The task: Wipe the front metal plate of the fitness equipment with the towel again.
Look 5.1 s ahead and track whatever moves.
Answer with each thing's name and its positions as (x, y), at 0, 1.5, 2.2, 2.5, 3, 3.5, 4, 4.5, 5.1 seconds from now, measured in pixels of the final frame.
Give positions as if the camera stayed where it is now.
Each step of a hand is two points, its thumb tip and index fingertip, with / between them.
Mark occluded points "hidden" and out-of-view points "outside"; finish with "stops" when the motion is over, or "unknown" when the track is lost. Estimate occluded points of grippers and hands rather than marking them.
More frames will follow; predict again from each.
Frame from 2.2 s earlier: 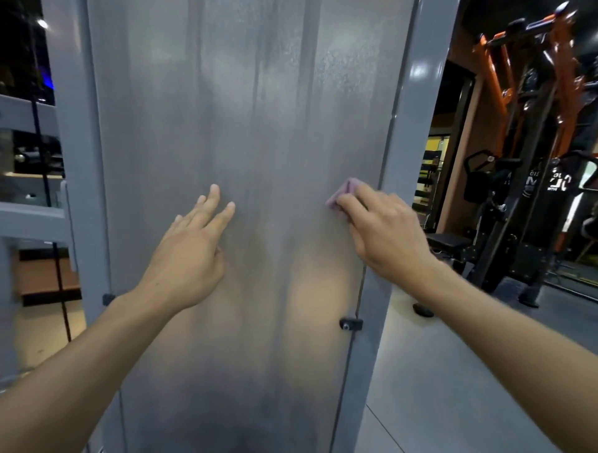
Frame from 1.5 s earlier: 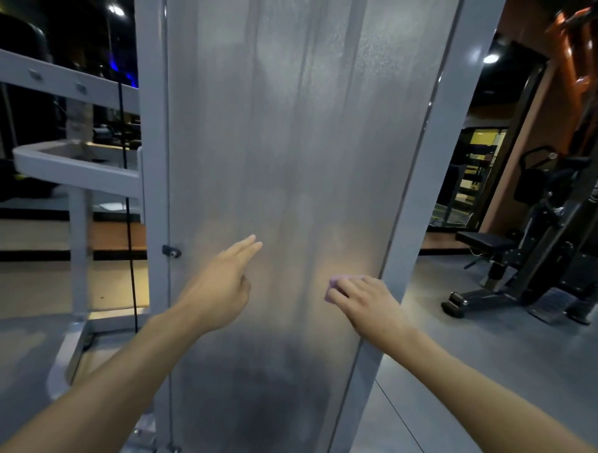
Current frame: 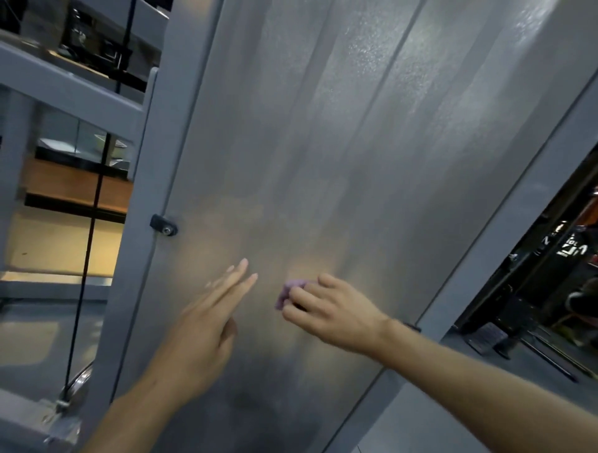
small purple towel: (291, 292) (231, 250) (206, 266) (213, 131) (180, 155) (188, 213) (182, 214) (164, 220) (140, 229)
left hand: (222, 324)/(255, 273) (177, 319)/(197, 265) (150, 305)/(166, 253) (146, 304)/(160, 253) (129, 300)/(141, 247) (131, 301)/(143, 251) (114, 299)/(127, 247) (113, 298)/(122, 248) (101, 297)/(115, 245)
right hand: (298, 296)/(293, 302) (235, 267)/(228, 266) (211, 272)/(206, 274) (225, 150)/(213, 144) (187, 162)/(190, 167) (199, 225)/(191, 230) (194, 234)/(183, 235) (150, 217)/(139, 223) (133, 221)/(142, 224)

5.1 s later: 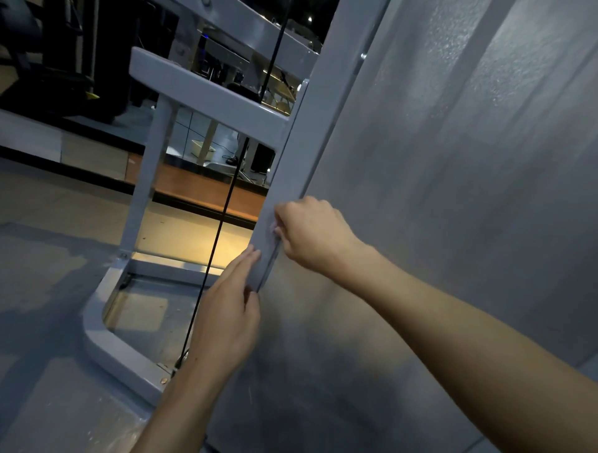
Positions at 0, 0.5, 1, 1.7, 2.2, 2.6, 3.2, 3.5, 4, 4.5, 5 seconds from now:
small purple towel: (278, 230) (279, 295) (269, 336) (249, 367) (241, 378) (312, 271) (306, 345) (363, 324) (392, 364) (364, 443) (363, 452)
left hand: (244, 289)/(256, 244) (229, 287)/(242, 244) (225, 302)/(247, 266) (212, 316)/(240, 281) (221, 320)/(247, 278) (236, 312)/(265, 271) (253, 332)/(286, 290) (268, 353)/(303, 341) (275, 368)/(317, 357) (296, 378)/(338, 373) (307, 396)/(349, 387)
right hand: (274, 223)/(279, 225) (286, 315)/(279, 313) (271, 355)/(265, 353) (263, 409)/(248, 390) (240, 405)/(237, 399) (310, 296)/(304, 279) (316, 370)/(305, 355) (371, 342)/(361, 326) (402, 382)/(387, 365) outside/(364, 452) outside

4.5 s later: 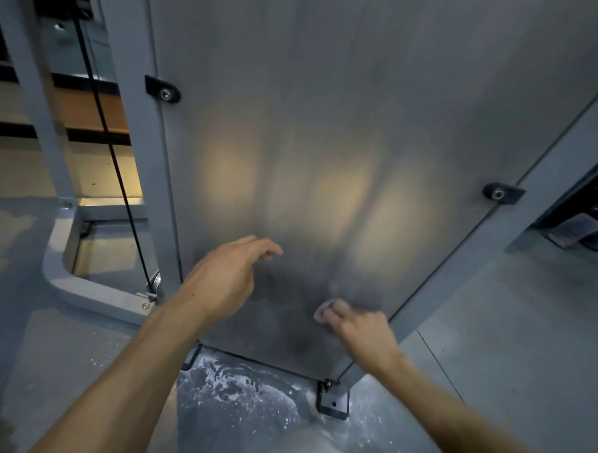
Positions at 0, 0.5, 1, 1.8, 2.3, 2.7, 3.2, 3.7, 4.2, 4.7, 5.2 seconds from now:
small purple towel: (325, 310) (327, 317) (354, 329) (348, 303) (341, 257) (324, 278) (346, 271) (292, 284) (271, 263) (271, 275) (266, 248)
left hand: (232, 267)/(276, 253) (249, 281)/(293, 265) (257, 283)/(300, 267) (244, 277)/(285, 268) (247, 269)/(283, 259) (235, 270)/(274, 257) (238, 274)/(276, 262) (213, 271)/(249, 259) (196, 261)/(231, 243) stops
right hand: (343, 332)/(325, 317) (344, 332)/(324, 322) (370, 350)/(355, 334) (347, 310)/(341, 303) (344, 267)/(338, 267) (324, 282)/(314, 275) (351, 274)/(342, 270) (292, 292)/(279, 283) (268, 267)/(259, 258) (273, 284)/(257, 272) (271, 262)/(253, 247)

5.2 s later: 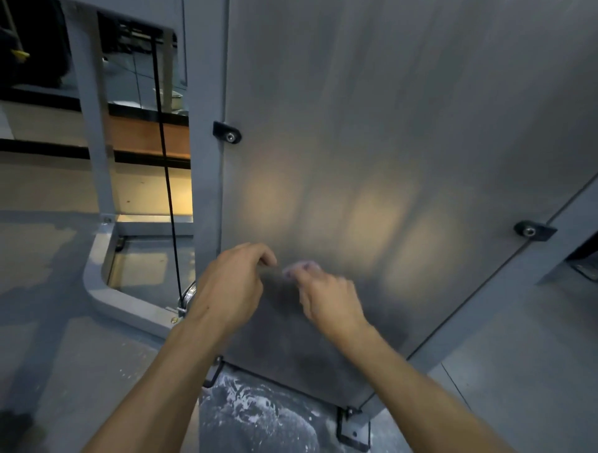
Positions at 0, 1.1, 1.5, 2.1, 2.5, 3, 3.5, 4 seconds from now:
small purple towel: (300, 271) (253, 246) (248, 313) (219, 286) (232, 357) (215, 342) (247, 367) (244, 327)
left hand: (238, 279)/(272, 262) (179, 304)/(206, 295) (185, 323)/(207, 314) (195, 345)/(203, 341) (168, 355)/(175, 353) (173, 356)/(183, 351) (166, 361)/(180, 355) (189, 351)/(201, 349)
right hand: (304, 285)/(287, 270) (250, 253)/(246, 251) (250, 321)/(241, 314) (217, 295)/(211, 288) (244, 362)/(234, 360) (214, 347)/(209, 338) (248, 370)/(243, 364) (243, 336)/(239, 323)

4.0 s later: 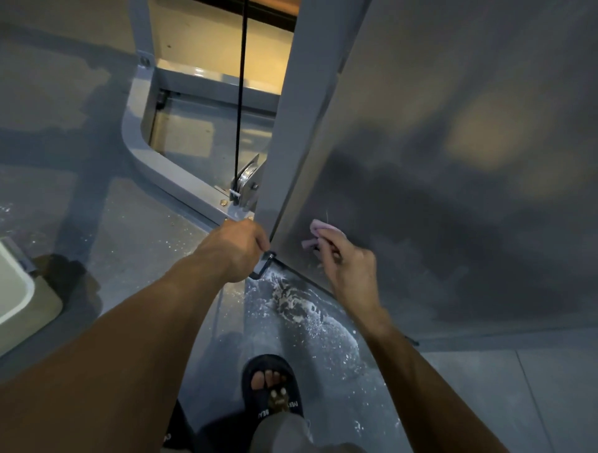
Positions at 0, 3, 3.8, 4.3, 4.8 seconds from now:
small purple towel: (321, 234) (596, 333) outside (541, 316) (441, 327)
left hand: (251, 246)/(267, 247) (450, 286)/(486, 300) (528, 311)/(525, 320) unknown
right hand: (319, 244)/(316, 227) outside outside (552, 326)/(560, 310) (447, 336)/(450, 336)

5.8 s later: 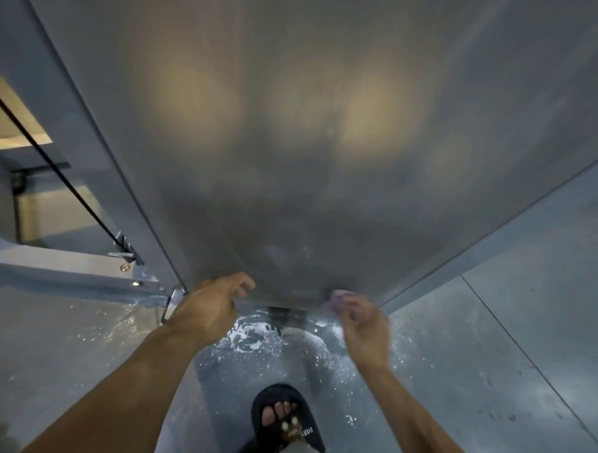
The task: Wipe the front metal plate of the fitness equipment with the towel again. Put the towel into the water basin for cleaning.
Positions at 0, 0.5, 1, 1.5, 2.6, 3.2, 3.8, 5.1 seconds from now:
small purple towel: (339, 300) (388, 299) (333, 314) (195, 300) (318, 293) (256, 298) (7, 441) hidden
left hand: (227, 296)/(249, 284) (212, 302)/(245, 295) (181, 321)/(210, 304) (151, 326)/(171, 313) (153, 306)/(190, 297) (123, 314)/(156, 303) outside unknown
right hand: (333, 298)/(327, 299) (394, 301)/(386, 300) (331, 317)/(326, 317) (200, 300)/(187, 299) (328, 290)/(325, 285) (266, 297)/(256, 297) (11, 369)/outside unknown

